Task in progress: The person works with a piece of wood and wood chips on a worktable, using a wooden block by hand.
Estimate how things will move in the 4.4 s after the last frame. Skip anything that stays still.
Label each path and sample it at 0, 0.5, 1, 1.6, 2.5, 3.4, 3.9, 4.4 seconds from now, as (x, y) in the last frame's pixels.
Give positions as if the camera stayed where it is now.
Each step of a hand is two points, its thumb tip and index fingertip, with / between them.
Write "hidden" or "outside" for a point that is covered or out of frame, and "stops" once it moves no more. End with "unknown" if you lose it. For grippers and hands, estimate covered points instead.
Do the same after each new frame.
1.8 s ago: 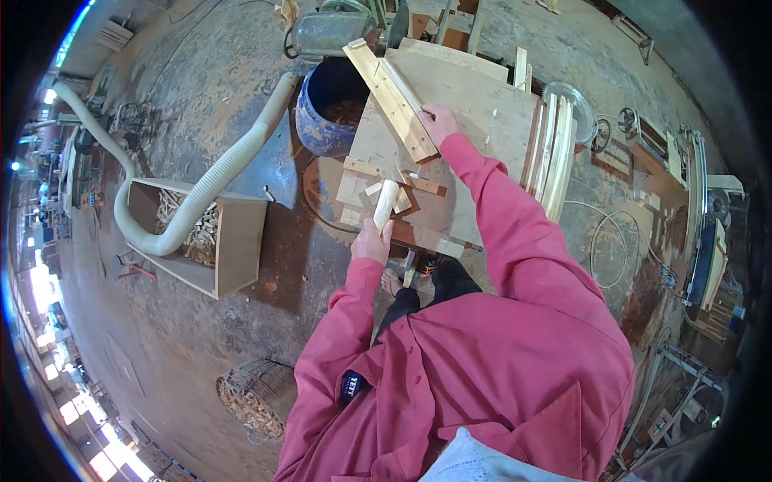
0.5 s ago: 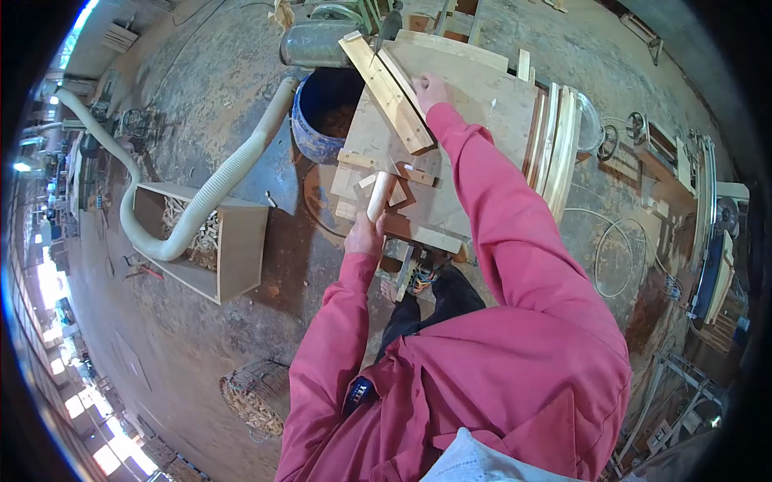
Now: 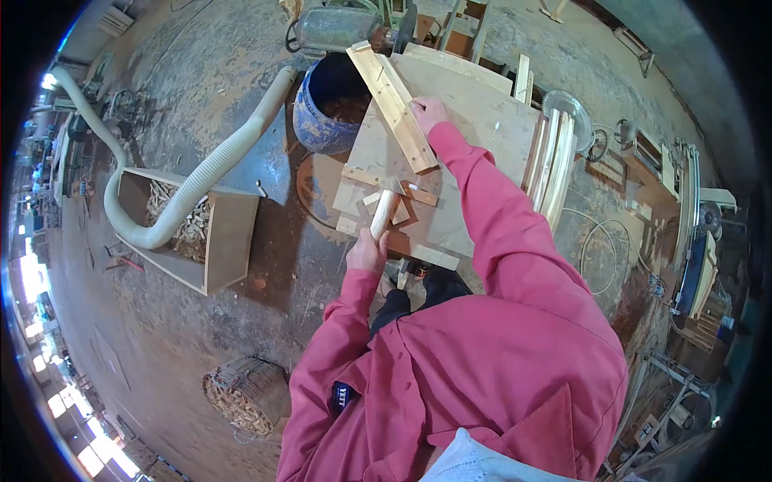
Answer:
wooden lever handle: (382, 216) (386, 209) (393, 180) (383, 215) (393, 182) (382, 221) (388, 199) (390, 187)
plywood sliding table with angled fence: (439, 154) (440, 148) (442, 127) (439, 152) (442, 130) (440, 157) (440, 143) (441, 135)
pale wood strip: (401, 87) (398, 73) (411, 59) (397, 80) (404, 54) (386, 68) (395, 55) (403, 56)
left hand: (387, 234)/(369, 238) (389, 226)/(373, 232) (398, 197)/(381, 203) (387, 231)/(370, 236) (398, 200)/(381, 206) (386, 237)/(369, 243) (394, 215)/(376, 220) (397, 203)/(381, 209)
right hand: (411, 104)/(414, 101) (407, 88)/(408, 86) (421, 66)/(424, 66) (410, 97)/(413, 94) (413, 62)/(413, 62) (393, 81)/(395, 82) (399, 63)/(401, 66) (411, 58)/(419, 61)

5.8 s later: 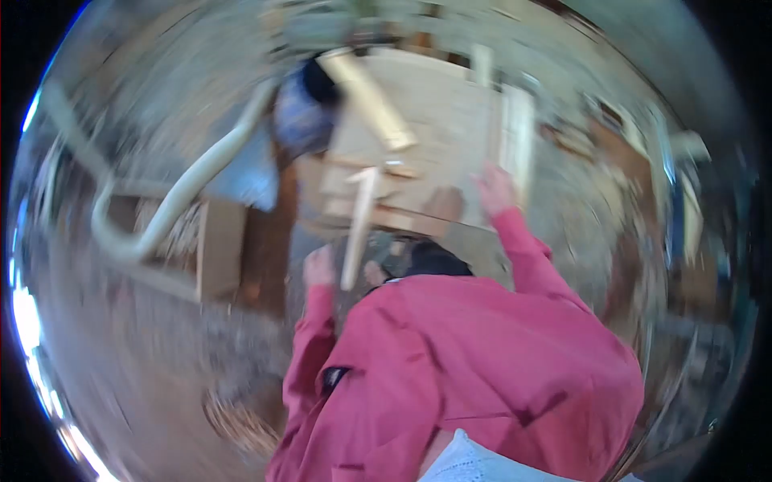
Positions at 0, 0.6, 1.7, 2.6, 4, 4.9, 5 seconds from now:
wooden lever handle: (361, 223) (361, 223) (371, 191) stops
pale wood strip: hidden (519, 121) (406, 80) (386, 85) (376, 75) (395, 83) (395, 84)
left hand: (331, 249)/(329, 254) (349, 234)/(338, 232) (382, 196)/(364, 206) stops
right hand: (475, 178)/(486, 162) (508, 166)/(512, 153) (418, 114)/(422, 107) (403, 113)/(404, 107) (395, 98)/(396, 94) (410, 104)/(412, 99) (410, 111)/(412, 106)

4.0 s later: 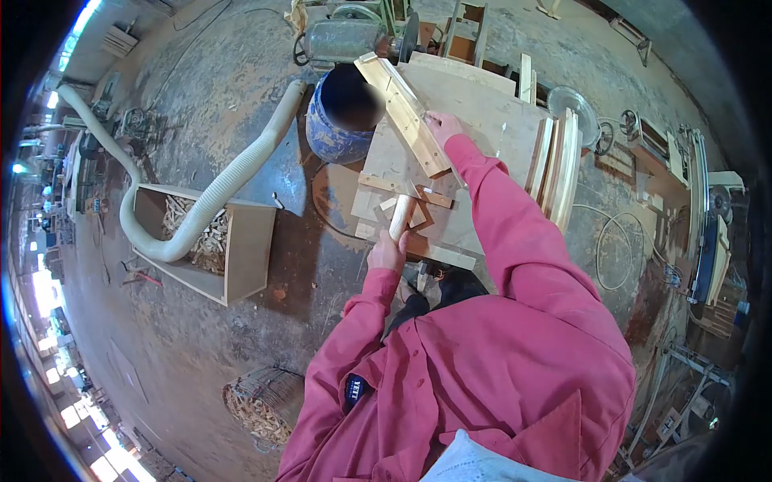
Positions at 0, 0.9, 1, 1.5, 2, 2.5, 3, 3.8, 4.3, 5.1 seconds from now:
pale wood strip: (405, 90) (426, 102) (426, 102) (407, 91) (408, 89) (428, 100) (408, 92) (416, 95) (419, 104) (404, 82)
right hand: (427, 117)/(427, 113) (443, 126)/(445, 120) (443, 135)/(446, 128) (424, 114)/(424, 111) (423, 109)/(423, 106) (443, 127)/(445, 121) (422, 112)/(421, 110) (427, 106)/(427, 104) (434, 125)/(437, 120) (419, 99)/(419, 97)

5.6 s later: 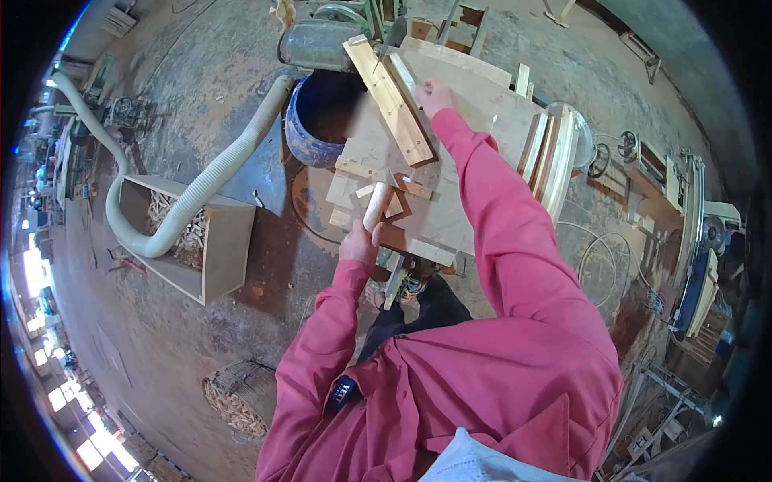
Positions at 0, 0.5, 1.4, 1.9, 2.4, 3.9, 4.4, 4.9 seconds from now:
wooden lever handle: (375, 208) (374, 211) (376, 207) (376, 209) (376, 211) (367, 218) (352, 262) (360, 245)
plywood sliding table with angled fence: (434, 145) (435, 142) (434, 146) (434, 145) (431, 140) (432, 162) (420, 177) (427, 180)
pale wood strip: (403, 74) (388, 73) (390, 69) (397, 74) (379, 62) (584, 82) hidden hidden
left hand: (382, 226)/(364, 231) (380, 228)/(360, 235) (381, 225)/(364, 229) (380, 228)/(362, 232) (381, 227)/(362, 233) (372, 237)/(357, 237) (355, 300)/(335, 286) (364, 280)/(346, 269)
right hand: (416, 88)/(421, 85) (403, 91)/(405, 90) (397, 78)/(399, 78) (405, 87)/(410, 86) (385, 71)/(390, 74) (549, 78)/(553, 72) (276, 288)/(263, 262) (490, 246)/(510, 226)

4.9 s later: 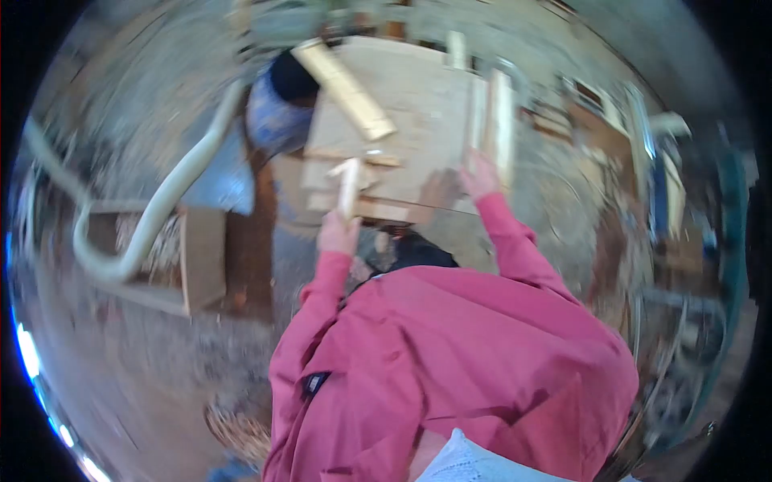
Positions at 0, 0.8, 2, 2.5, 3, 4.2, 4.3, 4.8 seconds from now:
wooden lever handle: (349, 190) (351, 186) (356, 144) (355, 154) (352, 178) (355, 159) (353, 166) (353, 174)
plywood sliding table with angled fence: (396, 125) (404, 122) (406, 85) (406, 94) (397, 110) (402, 94) (399, 99) (395, 105)
pale wood strip: (478, 118) (397, 86) (361, 46) (372, 50) (347, 58) (364, 55) (356, 58) (345, 53)
left hand: (358, 221)/(339, 216) (359, 203)/(342, 212) (364, 160)/(346, 170) (364, 168)/(346, 178) (359, 196)/(342, 203) (362, 176)/(345, 184) (361, 183)/(344, 192) (360, 190)/(344, 199)
right hand: (460, 167)/(472, 150) (413, 116)/(415, 106) (374, 65)/(376, 65) (386, 71)/(388, 65) (362, 75)/(362, 74) (378, 72)/(380, 69) (373, 75)/(375, 74) (357, 66)/(358, 65)

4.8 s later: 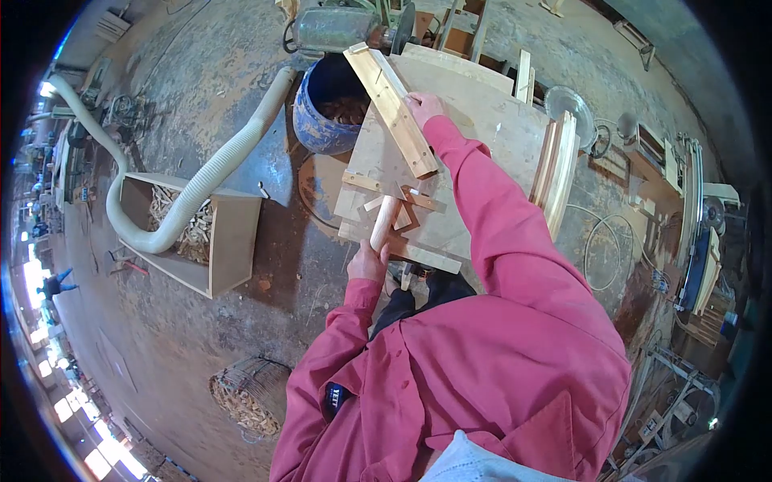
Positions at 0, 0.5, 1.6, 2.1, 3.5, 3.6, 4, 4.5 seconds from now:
wooden lever handle: (384, 224) (391, 192) (384, 221) (390, 191) (386, 212) (389, 204) (393, 189) (385, 218)
plywood sliding table with angled fence: (442, 155) (451, 131) (442, 154) (451, 129) (443, 144) (447, 137) (452, 126) (441, 151)
pale wood strip: (393, 78) (405, 60) (392, 75) (401, 56) (392, 62) (393, 57) (411, 57) (395, 78)
left hand: (388, 245)/(371, 249) (398, 214)/(379, 219) (388, 243)/(371, 247) (396, 215)/(378, 220) (391, 235)/(373, 239) (393, 227)/(375, 230) (398, 213)/(380, 217) (388, 242)/(371, 245)
right hand: (406, 97)/(407, 94) (415, 73)/(415, 73) (405, 91)/(406, 89) (411, 68)/(411, 67) (401, 76)/(401, 75) (403, 70)/(403, 70) (417, 58)/(422, 61) (406, 89)/(409, 86)

